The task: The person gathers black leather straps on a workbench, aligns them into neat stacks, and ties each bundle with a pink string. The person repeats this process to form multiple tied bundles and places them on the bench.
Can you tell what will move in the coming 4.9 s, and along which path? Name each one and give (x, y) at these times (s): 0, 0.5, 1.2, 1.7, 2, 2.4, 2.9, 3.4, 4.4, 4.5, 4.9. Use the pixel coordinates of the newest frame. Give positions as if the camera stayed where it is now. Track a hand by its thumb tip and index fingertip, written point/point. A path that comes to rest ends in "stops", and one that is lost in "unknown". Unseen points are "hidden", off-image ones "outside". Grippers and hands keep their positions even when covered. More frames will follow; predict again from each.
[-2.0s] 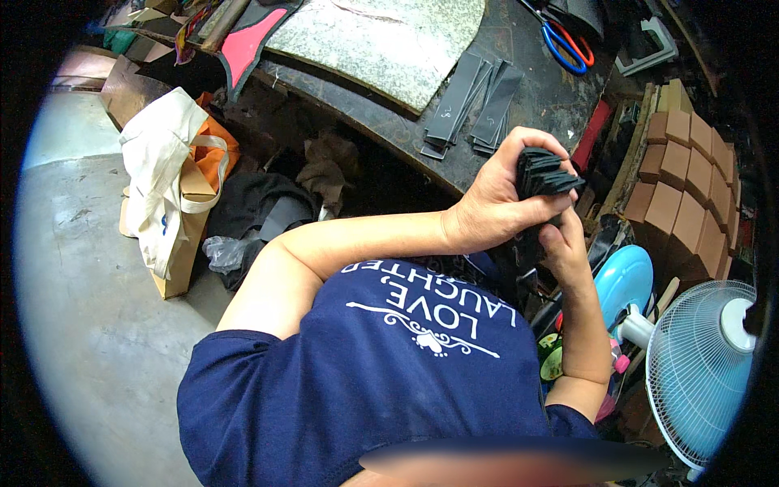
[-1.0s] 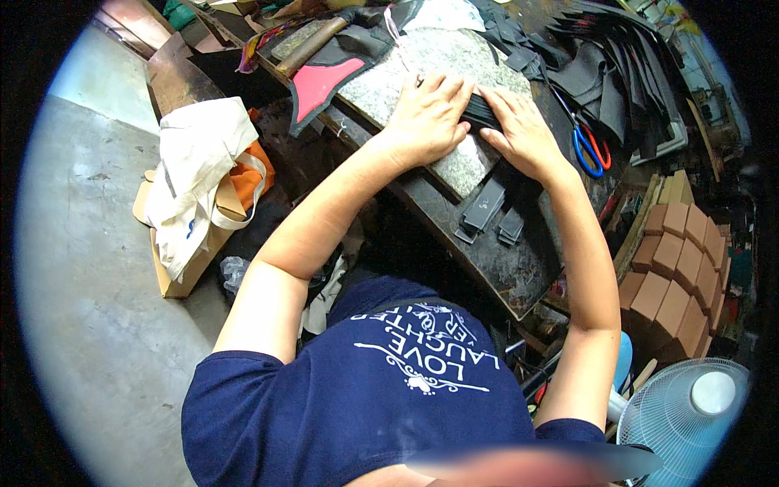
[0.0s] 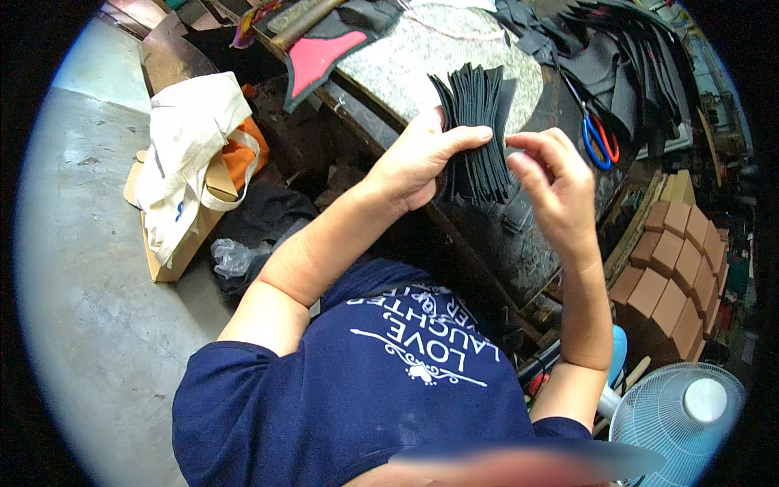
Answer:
bundle of black leather straps: (475, 131) (491, 173) (495, 183) (500, 192) (504, 194) (504, 195) (508, 199) (506, 202) (514, 203) stops
left hand: (487, 127)/(497, 120) (509, 185)/(517, 166) (512, 197)/(518, 170) (517, 211)/(522, 178) (516, 209)/(521, 179) (516, 211)/(521, 179) (518, 215)/(524, 186) (517, 220)/(523, 189) (521, 213)/(530, 193) stops
right hand: (509, 158)/(514, 144) (533, 166)/(535, 152) (525, 185)/(527, 169) (523, 196)/(533, 180) (534, 194)/(545, 182) (531, 192)/(534, 182) (531, 193)/(541, 186) (522, 198)/(537, 192) (532, 197)/(543, 189) (534, 197)/(544, 190) (529, 194)/(537, 188)

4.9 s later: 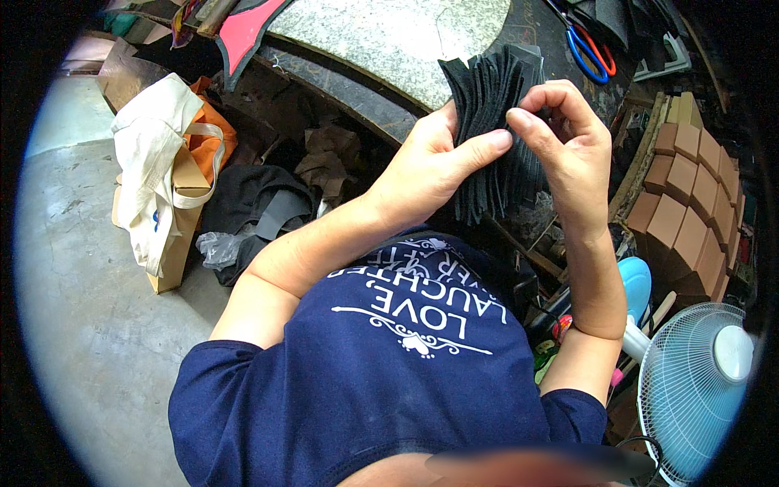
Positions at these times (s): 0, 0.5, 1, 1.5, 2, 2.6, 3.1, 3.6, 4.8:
left hand: (507, 135)/(513, 109) (492, 126)/(506, 109) (490, 130)/(501, 110) (490, 125)/(507, 109) (487, 119)/(509, 110) (486, 121)/(508, 113) (497, 130)/(514, 110) (511, 144)/(518, 111) (482, 97)/(521, 91)
right hand: (512, 114)/(521, 106) (518, 116)/(520, 102) (506, 117)/(517, 105) (505, 116)/(521, 104) (521, 116)/(529, 106) (505, 118)/(518, 105) (511, 117)/(521, 103) (497, 118)/(517, 105) (515, 114)/(545, 67)

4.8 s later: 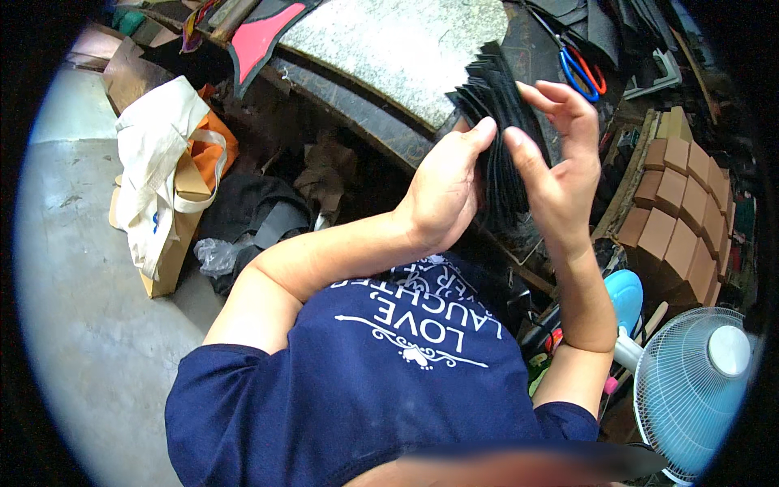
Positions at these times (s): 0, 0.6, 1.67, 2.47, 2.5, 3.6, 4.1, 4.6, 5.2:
bundle of black leather straps: (502, 140) (592, 73) (560, 88) (550, 77) (549, 77) outside outside (591, 72) (655, 116)
pink string: hidden outside outside outside outside (468, 3) outside (534, 33) (570, 67)
left hand: (481, 115)/(516, 110) (599, 38)/outside (537, 67)/(559, 50) (487, 11)/outside outside outside outside outside (481, 32)/(509, 11)
right hand: (511, 130)/(539, 87) (600, 110)/(615, 61) (585, 110)/(587, 96) (549, 92)/(556, 76) (550, 90)/(555, 76) outside outside (584, 66)/(582, 40) (657, 125)/(644, 98)

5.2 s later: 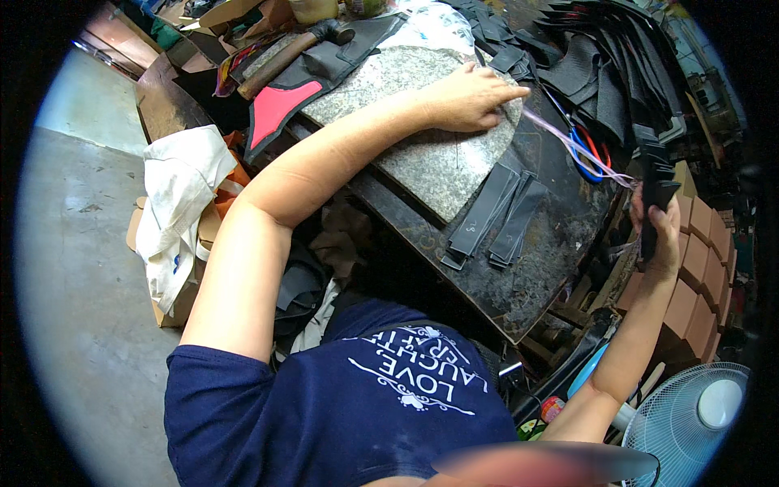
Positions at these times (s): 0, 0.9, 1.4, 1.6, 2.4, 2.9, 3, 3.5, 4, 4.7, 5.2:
bundle of black leather straps: (654, 195) (629, 83) (484, 105) (483, 107) (463, 98) (440, 85) (438, 85) (463, 106) (456, 120) (460, 125) (460, 125)
pink string: (577, 149) (516, 88) (505, 76) (462, 101) (503, 49) (470, 104) (483, 94) (496, 111) (507, 84) (476, 96) (495, 107)
left hand: (495, 114)/(523, 93) (434, 104)/(423, 108) (476, 108)/(465, 118) (477, 121)/(467, 108) (465, 114)/(454, 116) (439, 85)/(424, 97) (438, 93)/(427, 101) (470, 136)/(435, 118) (443, 95)/(447, 81) (473, 55)/(489, 31) (464, 89)/(469, 84)
right hand: (654, 206)/(645, 176) (620, 76)/(637, 70) (474, 90)/(472, 89) (474, 93)/(474, 86) (510, 81)/(501, 72) (474, 137)/(471, 129) (501, 116)/(492, 128) (508, 109)/(506, 117) (501, 91)/(470, 76) (459, 98)/(452, 93) (474, 115)/(467, 106)

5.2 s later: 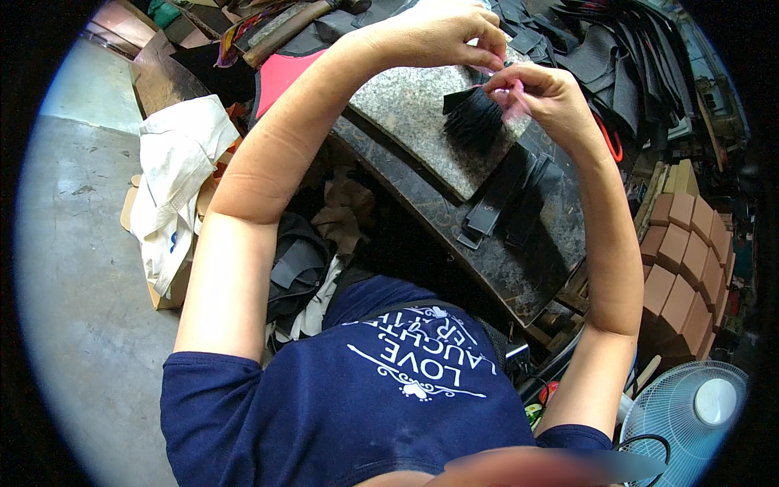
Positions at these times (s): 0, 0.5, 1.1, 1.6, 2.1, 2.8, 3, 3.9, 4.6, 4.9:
bundle of black leather straps: (480, 100) (480, 100) (480, 100) (480, 100) (480, 100) (480, 100) (480, 100) (497, 91) (514, 102) (511, 103)
pink string: (511, 88) (515, 71) (490, 68) (475, 71) (476, 73) (476, 78) (486, 81) (501, 80) (514, 84) (514, 81)
left hand: (487, 65)/(492, 61) (484, 63)/(496, 50) (472, 60)/(454, 80) (474, 76)/(467, 75) (464, 52)/(463, 62) (426, 57)/(414, 51) (425, 60)/(415, 53) (437, 50)/(424, 43) (395, 15)/(384, 18) (441, 30)/(446, 6)
right hand: (496, 93)/(489, 83) (527, 66)/(516, 53) (490, 95)/(491, 49) (481, 77)/(467, 85) (473, 72)/(482, 46) (543, 87)/(532, 102) (565, 83)/(555, 100) (585, 100)/(577, 123) (610, 109)/(600, 127) (604, 105)/(594, 118)

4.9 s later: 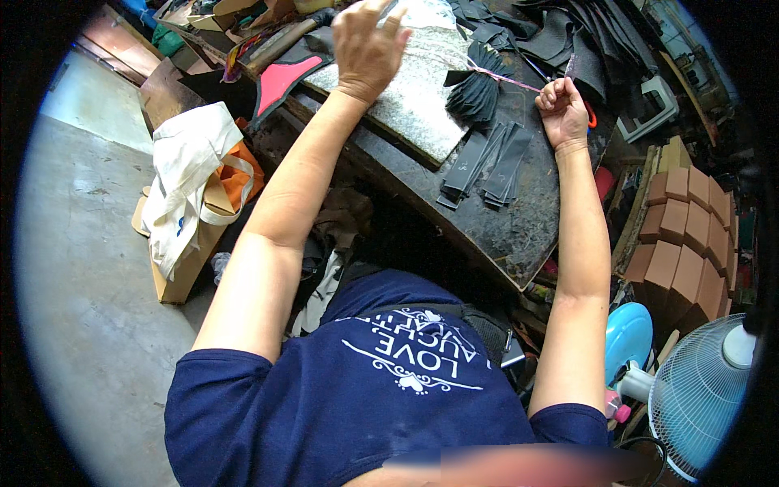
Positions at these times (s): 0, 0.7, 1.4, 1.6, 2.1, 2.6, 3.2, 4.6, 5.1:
pink string: (482, 71) (473, 71) (472, 73) (473, 73) (474, 75) (464, 73) (445, 74) (440, 73) (470, 63)
left hand: (405, 30)/(405, 9) (421, 62)/(418, 56) (416, 66)/(408, 60) (413, 62)/(402, 57) (398, 55)/(388, 52) (347, 47)/(351, 33) (317, 84)/(309, 78) (362, 86)/(358, 27) (443, 74)/(449, 89)
right hand: (567, 77)/(560, 89) (559, 74)/(553, 91) (567, 78)/(554, 78) (571, 79)/(558, 79) (565, 80)/(601, 82) (584, 82)/(610, 86) (586, 82)/(600, 81) (364, 105)/(361, 93) (634, 36)/(626, 24)

